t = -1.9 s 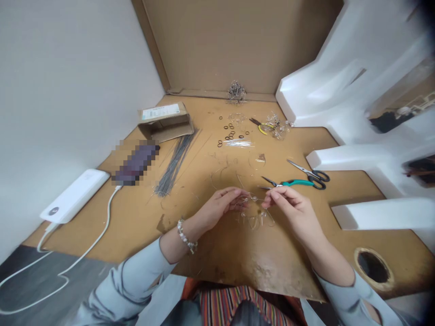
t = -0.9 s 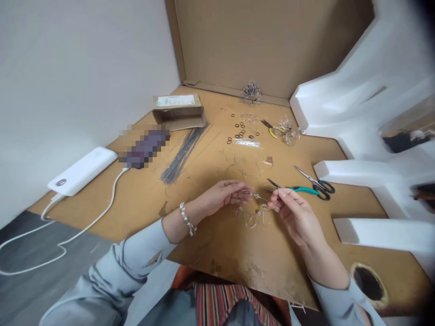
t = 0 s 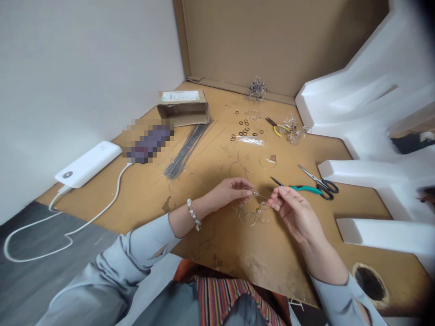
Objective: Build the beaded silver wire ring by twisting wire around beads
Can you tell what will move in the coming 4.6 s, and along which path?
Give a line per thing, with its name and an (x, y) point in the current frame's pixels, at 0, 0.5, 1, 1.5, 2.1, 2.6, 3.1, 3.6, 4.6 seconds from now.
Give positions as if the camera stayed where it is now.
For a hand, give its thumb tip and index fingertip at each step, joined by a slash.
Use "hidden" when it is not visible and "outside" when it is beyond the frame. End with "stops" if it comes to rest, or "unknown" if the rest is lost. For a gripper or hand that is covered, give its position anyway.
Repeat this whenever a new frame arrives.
left hand: (255, 194)/(254, 190) (251, 188)/(252, 188) (253, 195)/(253, 188) (254, 197)/(252, 187) (253, 196)/(252, 187) (249, 192)/(254, 189) (251, 201)/(254, 193) (254, 191)/(251, 195) (253, 192)/(250, 201)
right hand: (281, 190)/(277, 191) (283, 189)/(279, 190) (283, 188)/(278, 190) (283, 188)/(278, 190) (284, 189)/(278, 190) (283, 189)/(278, 190) (280, 190)/(275, 191) (280, 192)/(276, 193) (266, 201)/(261, 203)

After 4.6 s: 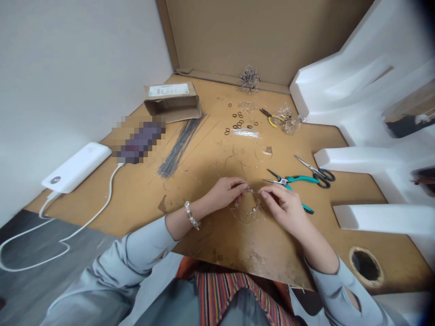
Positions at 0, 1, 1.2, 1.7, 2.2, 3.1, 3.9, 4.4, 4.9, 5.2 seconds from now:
beaded silver wire ring: (247, 204) (246, 203) (245, 204) (245, 205) (245, 207) (241, 207) (257, 214) (258, 216) (253, 203) (255, 201)
left hand: (249, 185)/(247, 194) (247, 185)/(248, 188) (248, 183)/(250, 190) (245, 195)/(251, 189) (245, 195)/(250, 189) (243, 196)/(250, 190) (252, 199)/(260, 190) (255, 204)/(253, 205) (246, 189)/(244, 193) (246, 191)/(246, 194)
right hand: (263, 193)/(258, 196) (263, 194)/(258, 196) (258, 198)/(251, 198) (257, 197)/(251, 199) (258, 201)/(253, 202) (256, 202)/(250, 206) (258, 197)/(258, 196) (258, 199)/(260, 198) (260, 204)/(259, 186) (261, 196)/(258, 192)

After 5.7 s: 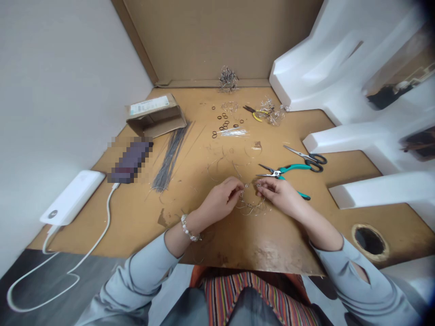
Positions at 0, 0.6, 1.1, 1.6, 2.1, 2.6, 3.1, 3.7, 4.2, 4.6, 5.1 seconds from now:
left hand: (239, 192)/(244, 192) (242, 191)/(247, 190) (240, 189)/(244, 189) (237, 180)/(239, 183) (238, 181)/(240, 183) (238, 181)/(240, 183) (238, 182)/(241, 183) (238, 182)/(241, 183) (238, 182)/(241, 184) (235, 179)/(236, 181) (236, 179)/(235, 180)
right hand: (258, 188)/(253, 188) (254, 192)/(252, 187) (255, 194)/(250, 180) (259, 190)/(253, 175) (259, 190)/(253, 176) (258, 190)/(252, 176) (258, 189)/(252, 177) (258, 190)/(252, 178) (257, 186)/(253, 182) (258, 186)/(258, 188) (257, 187)/(258, 189)

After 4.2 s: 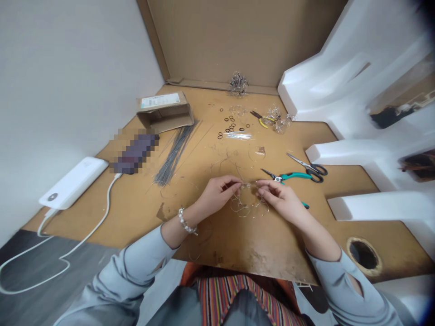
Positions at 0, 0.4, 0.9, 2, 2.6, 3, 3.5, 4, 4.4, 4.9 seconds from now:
beaded silver wire ring: (247, 197) (248, 195) (249, 195) (253, 198) (252, 199) (253, 199) (249, 192) (243, 180) stops
left hand: (241, 185)/(243, 187) (239, 181)/(239, 183) (239, 181)/(238, 182) (244, 186)/(243, 187) (243, 186)/(242, 187) (243, 186)/(242, 187) (237, 177)/(235, 178) (226, 169)/(225, 172) stops
right hand: (259, 190)/(255, 186) (259, 190)/(259, 192) (259, 191)/(259, 193) (261, 182)/(258, 192) (261, 182)/(258, 192) (263, 181)/(257, 191) (262, 184)/(252, 184) (249, 210)/(243, 191) (247, 203)/(245, 193) (250, 196)/(249, 188)

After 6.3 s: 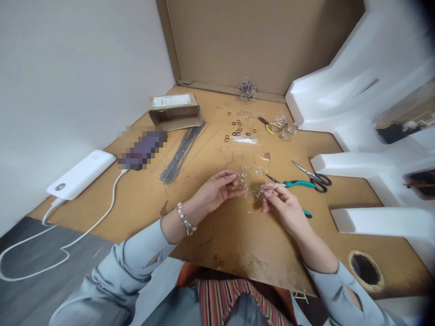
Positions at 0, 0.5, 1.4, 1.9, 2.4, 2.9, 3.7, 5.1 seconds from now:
right hand: (265, 191)/(261, 188) (270, 187)/(263, 188) (273, 184)/(263, 192) stops

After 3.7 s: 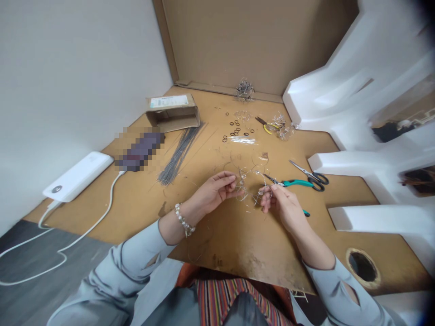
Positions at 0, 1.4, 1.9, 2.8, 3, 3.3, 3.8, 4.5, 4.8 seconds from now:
beaded silver wire ring: (251, 187) (251, 186) (252, 185) (252, 185) (253, 186) (252, 187) (255, 201) (250, 210) (254, 206)
left hand: (236, 178)/(236, 178) (235, 176)/(234, 177) (239, 180)/(237, 179) (242, 189)/(243, 190) (239, 184)/(241, 186) (244, 191)/(245, 191) (248, 201)/(250, 203) (254, 211)/(256, 211) (251, 203)/(251, 208)
right hand: (270, 184)/(260, 191) (270, 184)/(260, 191) (270, 184)/(260, 192) (268, 188)/(259, 192) (270, 187)/(261, 192) (267, 191)/(258, 190) (262, 215)/(252, 189) (254, 199)/(251, 195) (259, 194)/(256, 192)

